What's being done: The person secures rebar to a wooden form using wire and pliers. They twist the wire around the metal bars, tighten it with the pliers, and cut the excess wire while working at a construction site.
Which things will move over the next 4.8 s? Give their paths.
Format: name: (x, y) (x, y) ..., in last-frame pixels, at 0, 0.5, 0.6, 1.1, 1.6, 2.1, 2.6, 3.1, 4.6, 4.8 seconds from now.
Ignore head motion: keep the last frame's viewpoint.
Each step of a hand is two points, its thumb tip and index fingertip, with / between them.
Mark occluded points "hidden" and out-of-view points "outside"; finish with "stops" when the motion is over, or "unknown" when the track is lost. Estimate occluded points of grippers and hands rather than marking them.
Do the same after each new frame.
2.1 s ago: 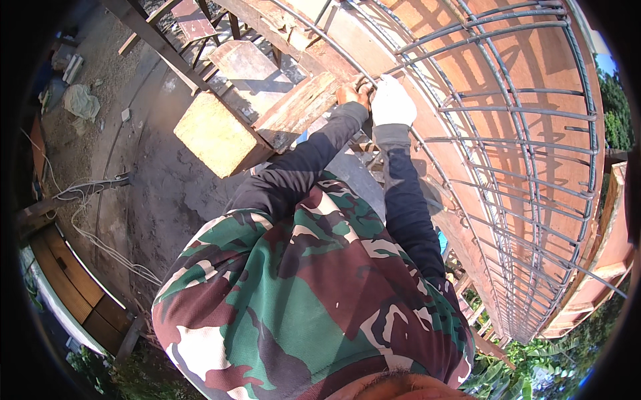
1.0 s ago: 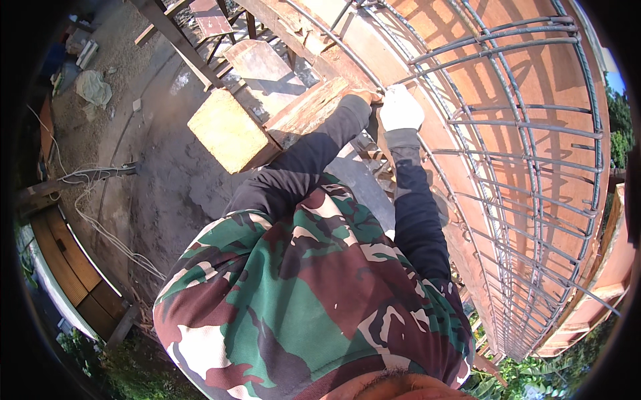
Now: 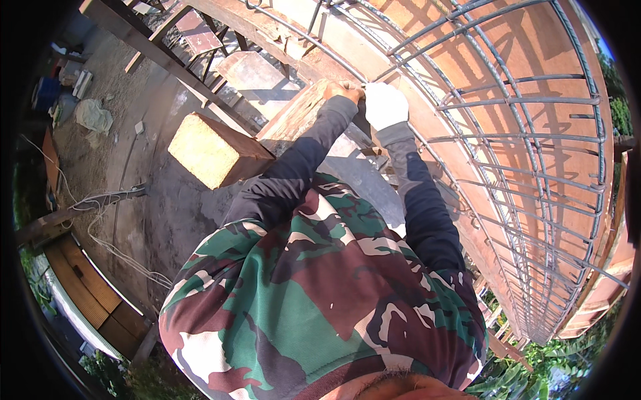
right hand: (368, 94)/(369, 90) (366, 101)/(366, 92) (363, 101)/(364, 91) (363, 102)/(365, 94) (364, 107)/(368, 93) (365, 102)/(367, 93) (363, 103)/(366, 92) (362, 99)/(365, 91) (432, 201)/(424, 204) (449, 215)/(441, 214)

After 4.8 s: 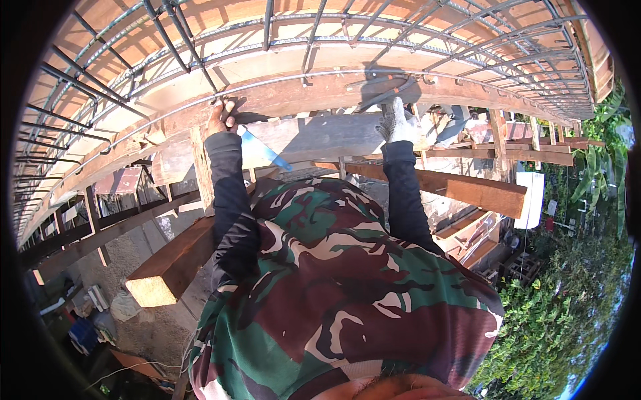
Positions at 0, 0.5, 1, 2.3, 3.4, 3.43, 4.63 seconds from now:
metal pliers: (382, 97) (408, 110) (317, 119) (248, 112) (249, 111) (249, 111) (256, 100)
left hand: (218, 102)/(223, 102) (236, 114)/(241, 117) (291, 126)/(292, 116) (251, 125)/(246, 115) (266, 106)/(259, 119) (265, 107)/(258, 118) (268, 83)/(279, 84)
right hand: (397, 99)/(393, 105) (392, 119)/(388, 114) (342, 161)/(340, 158) (273, 135)/(277, 134) (273, 156)/(274, 147) (273, 157)/(273, 151) (295, 114)/(294, 114)

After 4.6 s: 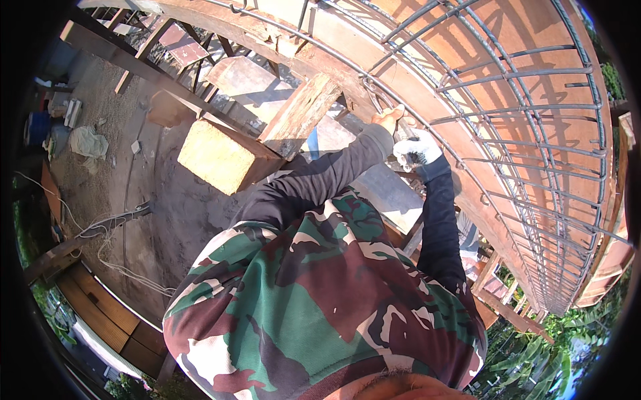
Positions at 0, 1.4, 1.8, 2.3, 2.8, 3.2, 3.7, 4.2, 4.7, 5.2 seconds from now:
metal pliers: (382, 106) (368, 112) (368, 109) (370, 115) (369, 106) (364, 109) (376, 118) (352, 107) (346, 83) (346, 83)
left hand: (400, 105)/(405, 113) (379, 107)/(375, 122) (390, 112)/(379, 131) (378, 104)/(379, 120) (387, 111)/(385, 122) (386, 121)/(366, 134) (386, 135)/(363, 137) (369, 123)/(357, 127) (358, 115)/(352, 106) (349, 89)/(348, 93)
right hand: (400, 145)/(397, 142) (360, 152)/(352, 150) (356, 160)/(359, 154) (371, 150)/(360, 151) (365, 158)/(385, 140) (352, 156)/(359, 146) (348, 159)/(354, 157) (375, 142)/(391, 122) (372, 112)/(386, 94) (374, 108)/(382, 99)

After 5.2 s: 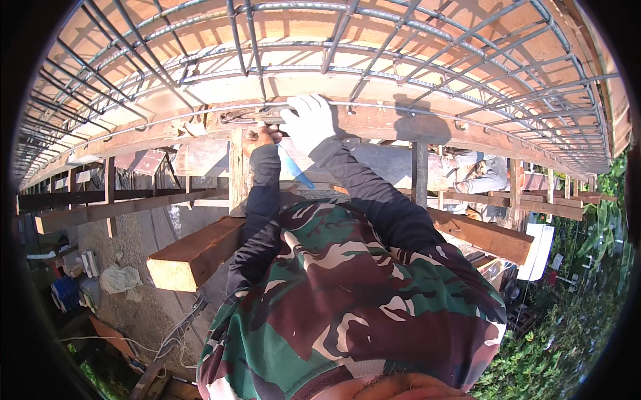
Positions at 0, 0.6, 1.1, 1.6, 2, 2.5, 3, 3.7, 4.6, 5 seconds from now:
bundle of tie wires: hidden hidden hidden (529, 112) hidden hidden hidden (544, 120) (484, 76) (470, 27)
left hand: (259, 125)/(261, 129) (271, 155)/(273, 155) outside outside outside outside outside outside outside (484, 22)/outside
right hand: (285, 128)/(284, 115) (499, 80)/(520, 76) (615, 120)/(617, 124) (546, 110)/(544, 114) (534, 94)/(536, 98) (536, 89)/(537, 88) (533, 93)/(532, 94) (540, 133)/(543, 138) (527, 3)/outside outside

